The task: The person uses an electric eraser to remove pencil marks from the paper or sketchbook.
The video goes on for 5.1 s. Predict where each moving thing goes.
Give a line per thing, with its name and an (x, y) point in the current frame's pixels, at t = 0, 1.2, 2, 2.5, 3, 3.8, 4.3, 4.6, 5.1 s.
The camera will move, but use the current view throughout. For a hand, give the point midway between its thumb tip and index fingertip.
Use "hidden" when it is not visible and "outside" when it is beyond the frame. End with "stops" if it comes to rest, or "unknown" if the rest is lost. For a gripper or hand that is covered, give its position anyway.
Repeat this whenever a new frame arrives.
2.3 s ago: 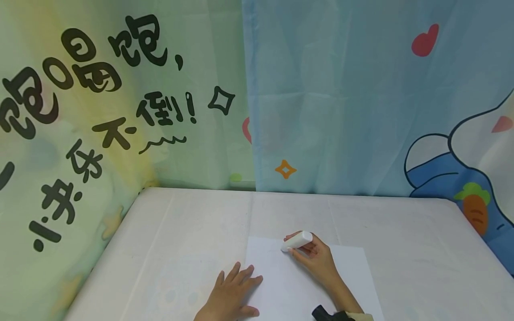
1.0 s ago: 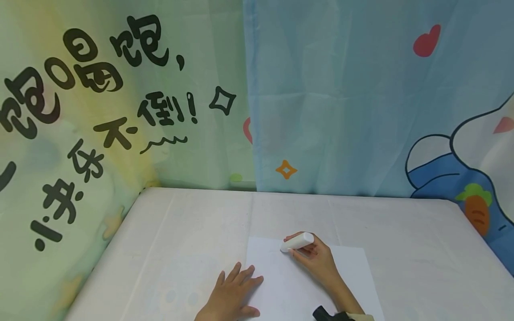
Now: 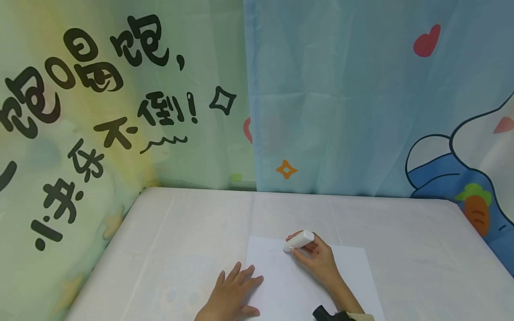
white electric eraser: (300, 240) (299, 241) (314, 228) (302, 225) (295, 230) stops
right hand: (307, 237) (306, 238) (321, 223) (310, 224) (303, 229) stops

